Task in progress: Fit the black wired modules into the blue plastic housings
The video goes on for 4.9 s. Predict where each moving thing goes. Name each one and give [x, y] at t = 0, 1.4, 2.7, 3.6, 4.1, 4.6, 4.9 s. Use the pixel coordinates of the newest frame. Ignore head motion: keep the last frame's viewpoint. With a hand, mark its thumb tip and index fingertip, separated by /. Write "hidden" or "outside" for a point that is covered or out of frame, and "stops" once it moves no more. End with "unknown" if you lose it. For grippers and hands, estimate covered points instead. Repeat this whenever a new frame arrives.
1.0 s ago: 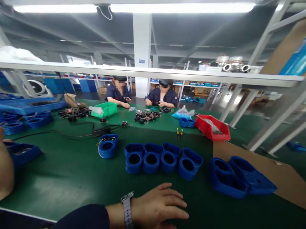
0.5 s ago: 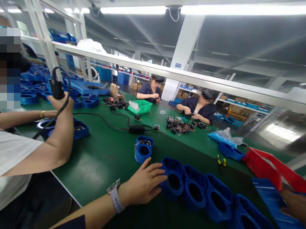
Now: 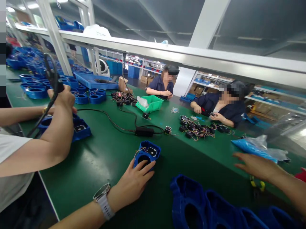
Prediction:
blue plastic housing with module: [147, 156] [117, 147] stops
blue plastic housing: [189, 204] [189, 204] [195, 216] [197, 219] [187, 211] [137, 173] [136, 163]
black wired module: hidden [202, 180] [200, 196] [198, 198] [193, 198] [143, 166] [142, 162]
black wired module: hidden hidden [226, 157] [226, 157] [226, 157] [220, 158] [229, 164]
left hand: [144, 181]/[156, 173] [218, 208]/[197, 158] [188, 213]/[192, 206] [189, 210]/[192, 208] outside/[202, 205] [132, 196]/[146, 169] [137, 182]/[151, 163]
right hand: [234, 161]/[232, 156] [208, 188]/[202, 169] [204, 205]/[196, 192] [203, 205]/[193, 195] [221, 171]/[215, 165] [219, 158]/[220, 158] [230, 167]/[226, 161]

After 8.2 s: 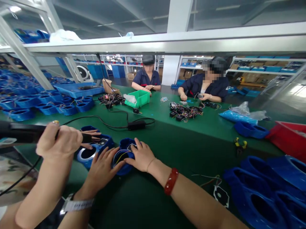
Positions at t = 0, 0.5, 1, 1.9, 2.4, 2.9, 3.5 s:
blue plastic housing: [124, 156] [102, 144] [91, 141] stops
blue plastic housing: [251, 198] [251, 198] [251, 198] [251, 198] [204, 191] [205, 191] [202, 191]
black wired module: [131, 151] [108, 139] [96, 134] stops
black wired module: [221, 195] [220, 199] [219, 202] [223, 175] [212, 173] [211, 174] [212, 179]
left hand: [122, 160]/[119, 149] [101, 153]/[101, 142] [134, 140]/[132, 127] [217, 179]/[214, 162] [208, 184]/[209, 189] [208, 189]/[206, 192] outside/[221, 190]
right hand: [124, 160]/[131, 145] [122, 165]/[118, 150] [218, 211]/[211, 190] [223, 184]/[220, 170] [216, 179]/[208, 169] [214, 179]/[205, 172] [246, 167]/[247, 159]

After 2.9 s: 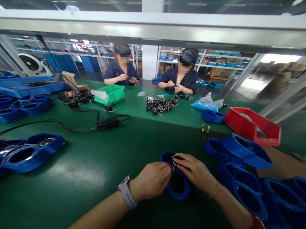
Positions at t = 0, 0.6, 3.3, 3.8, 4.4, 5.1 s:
blue plastic housing: [175, 177] [173, 177] [55, 161] stops
blue plastic housing: [220, 150] [218, 151] [146, 166] [143, 175] [146, 178] [149, 177]
black wired module: [175, 162] [176, 166] [66, 149] stops
black wired module: hidden hidden [184, 118] [150, 139] [153, 164] [155, 165]
left hand: [172, 177]/[172, 179] [189, 217]/[184, 174] [142, 186]/[150, 172] [137, 137]/[143, 132] [138, 188]/[145, 184] [157, 212]/[156, 173]
right hand: [180, 165]/[173, 160] [205, 149]/[207, 142] [182, 118]/[183, 117] [151, 143]/[148, 138] [156, 169]/[150, 163] [153, 177]/[150, 167]

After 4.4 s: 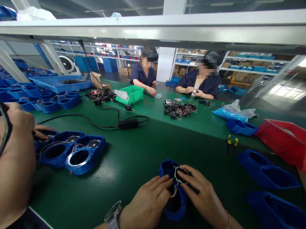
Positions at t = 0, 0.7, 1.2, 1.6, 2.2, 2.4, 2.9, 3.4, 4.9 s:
blue plastic housing: [277, 211] [277, 211] [240, 200] [213, 192] [171, 188] [175, 184] [178, 172] hidden [179, 188]
blue plastic housing: [173, 189] [176, 188] [159, 184] [114, 154] [108, 161] stops
black wired module: [179, 175] [181, 175] [164, 173] [120, 146] [115, 150] stops
black wired module: hidden hidden hidden hidden hidden [152, 101] [157, 118] [162, 126] [185, 176]
left hand: [165, 200]/[172, 196] outside/[186, 186] [170, 216]/[171, 179] [121, 171]/[124, 148] [130, 188]/[126, 158] [172, 222]/[181, 186] [176, 191]/[183, 181] unknown
right hand: [184, 182]/[177, 172] [179, 189]/[174, 177] unknown

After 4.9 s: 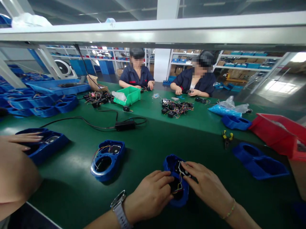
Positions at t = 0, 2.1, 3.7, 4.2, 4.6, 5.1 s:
blue plastic housing: [176, 180] hidden [87, 155] stops
blue plastic housing: [259, 161] [277, 163] [181, 167] [167, 170] [167, 171] [168, 175]
blue plastic housing: hidden outside [213, 187] [195, 179] stops
blue plastic housing: hidden outside hidden [229, 187] stops
black wired module: [181, 169] hidden [96, 146] stops
black wired module: hidden hidden [209, 134] [209, 134] [209, 134] [197, 134]
left hand: [172, 196]/[170, 195] [125, 147]/[128, 134] [207, 214]/[200, 203] [177, 205]/[182, 177] [169, 204]/[177, 178] [167, 165]/[168, 148]
right hand: [186, 175]/[180, 164] [239, 159]/[250, 149] unknown

